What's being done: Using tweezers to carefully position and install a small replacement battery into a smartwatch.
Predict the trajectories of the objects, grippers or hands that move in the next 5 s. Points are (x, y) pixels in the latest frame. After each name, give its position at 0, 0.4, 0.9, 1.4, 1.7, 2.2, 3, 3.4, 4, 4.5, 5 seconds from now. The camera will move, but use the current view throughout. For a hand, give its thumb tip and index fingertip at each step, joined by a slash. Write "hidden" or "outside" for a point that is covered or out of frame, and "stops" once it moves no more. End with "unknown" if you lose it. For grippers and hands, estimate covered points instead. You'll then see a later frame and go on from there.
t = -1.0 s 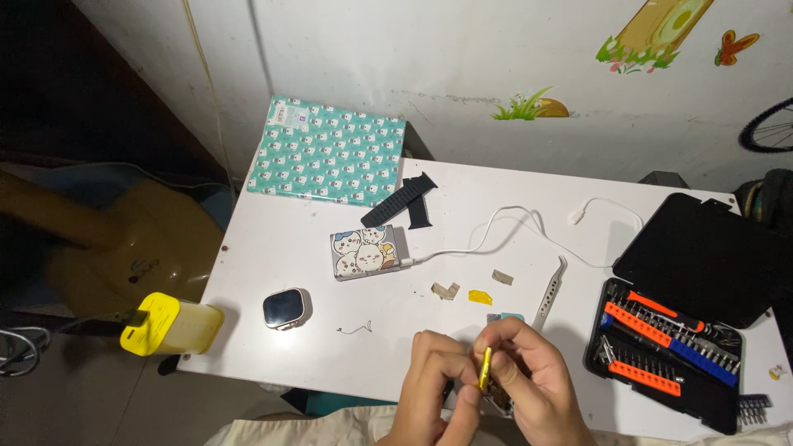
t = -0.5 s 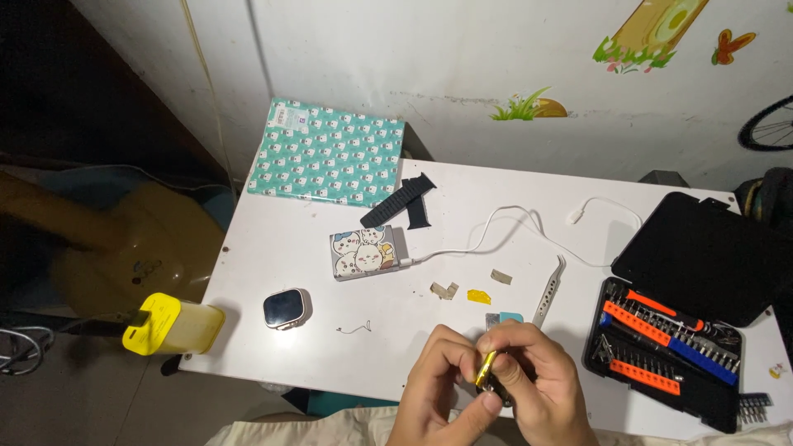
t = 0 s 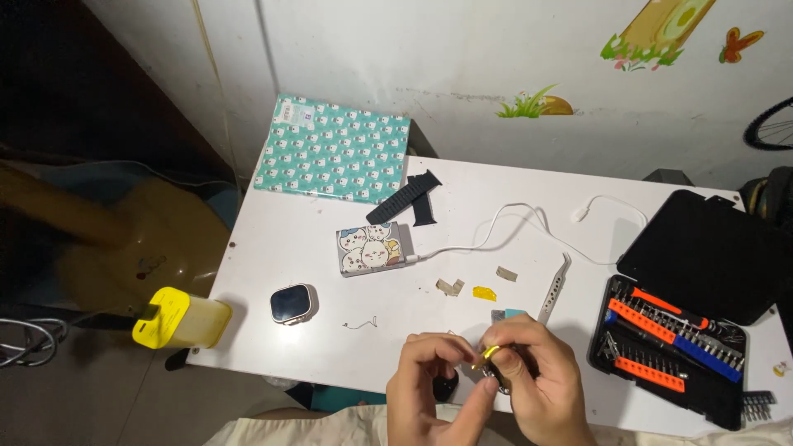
opened smartwatch body with attached board and yellow battery: (494, 369) (495, 368) (501, 382) (495, 384) (508, 350) (500, 380) (510, 375) (508, 387) (525, 382) (520, 385) (519, 390)
small piece of amber tape: hidden hidden hidden hidden hidden hidden (503, 376) (484, 372) (397, 312) (398, 307) hidden
left hand: (492, 378)/(459, 361) (503, 393)/(471, 361) (488, 389)/(468, 352) (491, 390)/(475, 359) (461, 383)/(450, 405) (490, 367)/(484, 366) (509, 385)/(506, 382) (476, 377)/(479, 377) (383, 315)/(390, 299) (387, 307)/(396, 298) (391, 303)/(398, 296)
right hand: (501, 352)/(491, 343) (503, 351)/(493, 342) (499, 350)/(486, 349) (492, 355)/(480, 354) (516, 337)/(507, 325) (512, 352)/(507, 340) (523, 342)/(517, 330) (532, 335)/(522, 323) (547, 322)/(532, 315) (542, 326)/(527, 319) (537, 332)/(524, 323)

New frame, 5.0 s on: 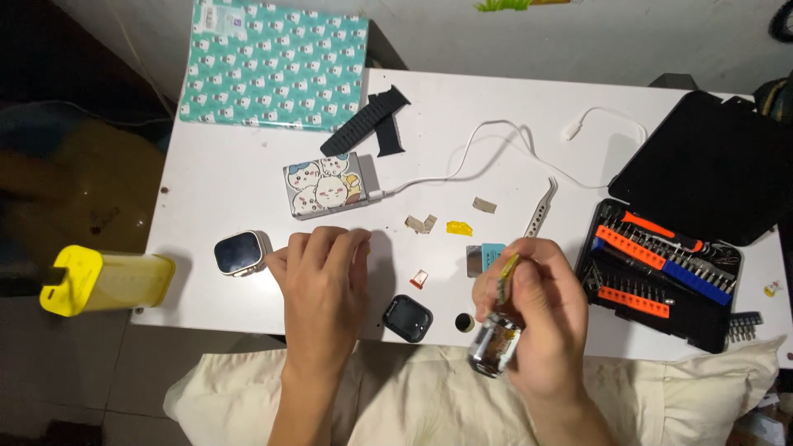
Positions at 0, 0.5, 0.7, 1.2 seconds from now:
opened smartwatch body with attached board and yellow battery: (497, 332) (550, 337) (554, 334) (568, 325)
right hand: (518, 268)/(505, 260) (512, 300)/(495, 268) (513, 280)/(506, 265) (533, 279)/(523, 253)

